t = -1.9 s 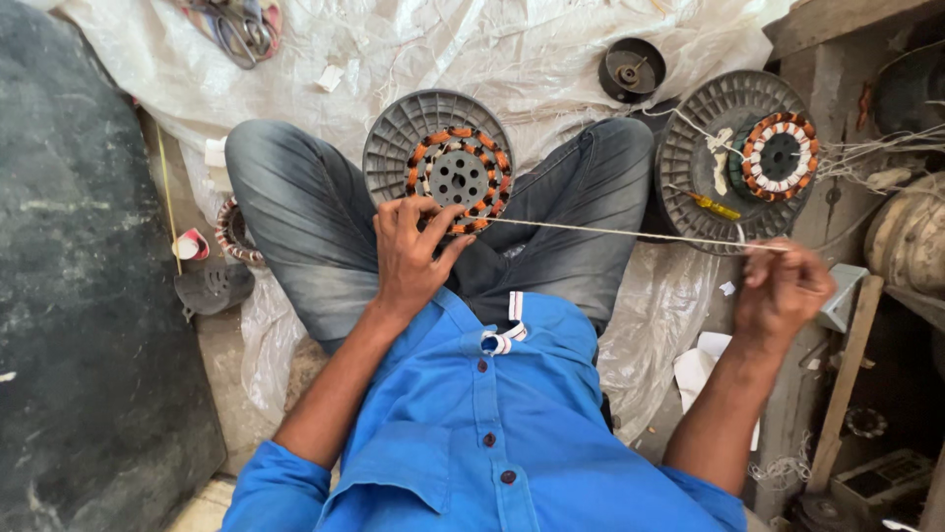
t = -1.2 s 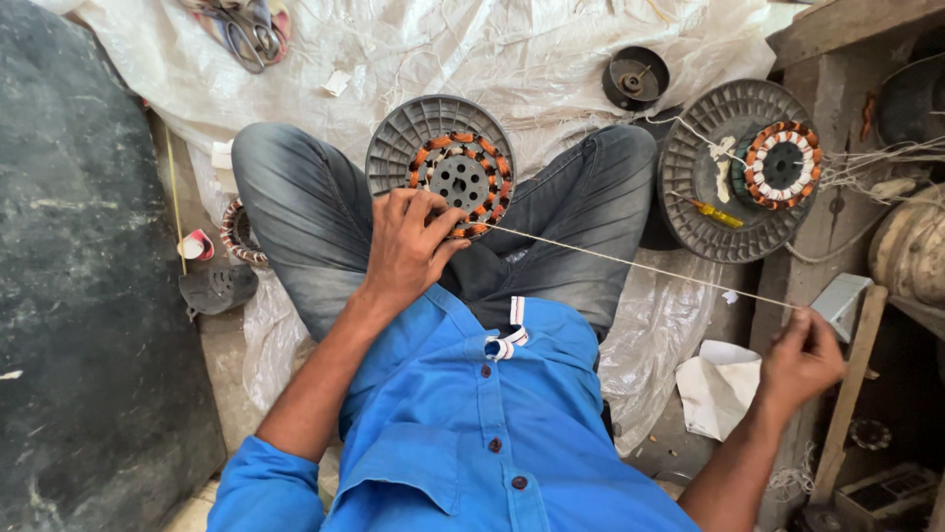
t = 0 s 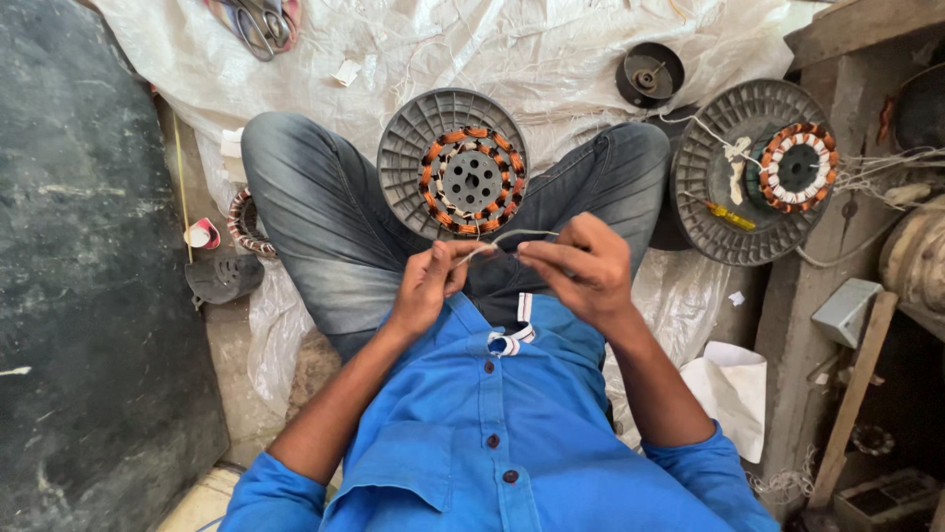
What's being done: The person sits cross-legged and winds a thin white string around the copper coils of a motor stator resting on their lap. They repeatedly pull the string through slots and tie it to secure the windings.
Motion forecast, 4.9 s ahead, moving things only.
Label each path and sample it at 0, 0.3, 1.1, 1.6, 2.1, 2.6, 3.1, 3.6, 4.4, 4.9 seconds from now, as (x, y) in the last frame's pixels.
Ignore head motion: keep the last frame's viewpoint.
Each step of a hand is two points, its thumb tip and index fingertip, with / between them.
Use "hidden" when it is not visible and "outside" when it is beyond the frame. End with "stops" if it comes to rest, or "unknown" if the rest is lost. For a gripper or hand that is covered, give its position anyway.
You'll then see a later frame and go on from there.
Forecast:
thin white string: (498, 239) (494, 270) (495, 264) (497, 276) (505, 277) (452, 231) (468, 243) (497, 260) (476, 249) (469, 219)
left hand: (450, 253)/(485, 255) (472, 274)/(480, 277) (481, 278)/(482, 277) (494, 299)/(490, 291) (498, 293)/(496, 279) (453, 236)/(452, 216) (447, 239)/(447, 225) (504, 296)/(517, 284) (461, 260)/(467, 245) (474, 226)/(468, 215)
right hand: (524, 257)/(527, 242) (525, 244)/(532, 232) (539, 195)/(537, 182) (506, 187)/(506, 175) (486, 179)/(486, 166) (486, 178)/(486, 171) (481, 184)/(480, 173) (480, 183)/(478, 173) (468, 189)/(469, 179) (467, 188)/(468, 178)

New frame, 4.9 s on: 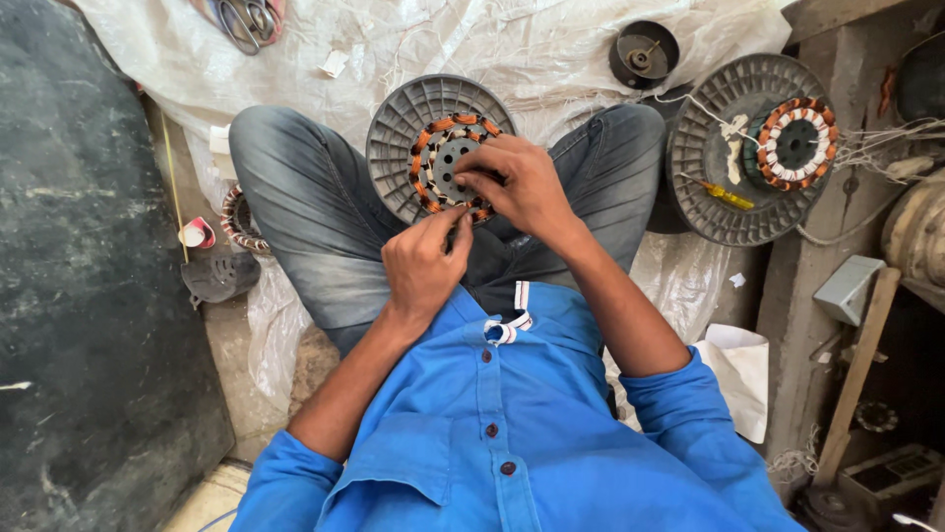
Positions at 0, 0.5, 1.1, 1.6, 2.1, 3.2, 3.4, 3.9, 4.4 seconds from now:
thin white string: (464, 211) (473, 229) (467, 250) (514, 202) (453, 212) (444, 159) (443, 158) (447, 158) (460, 175)
left hand: (468, 219)/(462, 208) (480, 244)/(481, 239) (496, 301)/(502, 298) (446, 231)/(465, 247) (445, 194)/(465, 209) (460, 230)/(461, 211) (460, 230)/(463, 208) (461, 233)/(469, 199) (472, 233)/(465, 199)
right hand: (460, 180)/(461, 170) (481, 277)/(478, 249) (496, 264)/(482, 245) (659, 181)/(691, 158) (483, 237)/(473, 222) (459, 187)/(473, 180) (458, 185)/(470, 180) (474, 187)/(485, 171) (498, 237)/(493, 234)

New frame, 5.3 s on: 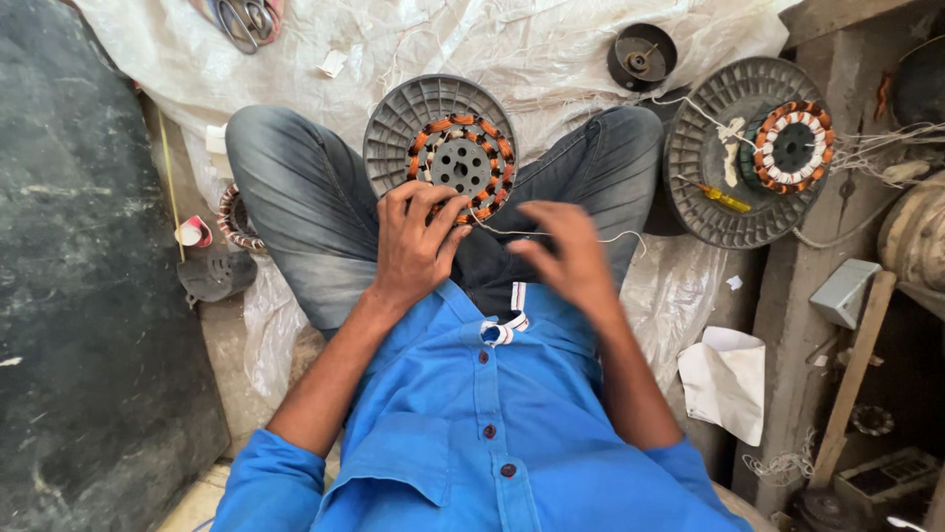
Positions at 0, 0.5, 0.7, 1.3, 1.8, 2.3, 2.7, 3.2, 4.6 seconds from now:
thin white string: (517, 232) (541, 251) (540, 254) (552, 252) (585, 249) (539, 258) (498, 248) (486, 267) (465, 244)
left hand: (466, 233)/(463, 201) (453, 226)/(459, 197) (454, 226)/(458, 195) (477, 264)/(487, 245) (497, 281)/(493, 268) (484, 261)/(477, 259) (480, 255)/(489, 249) (469, 250)/(474, 244) (449, 234)/(457, 235)
right hand: (514, 250)/(526, 211) (468, 263)/(449, 247) (461, 264)/(443, 253) (484, 284)/(478, 276) (755, 213)/(749, 200) (600, 192)/(594, 184) (508, 229)/(508, 214) (501, 247)/(507, 233) (484, 178)/(493, 177)

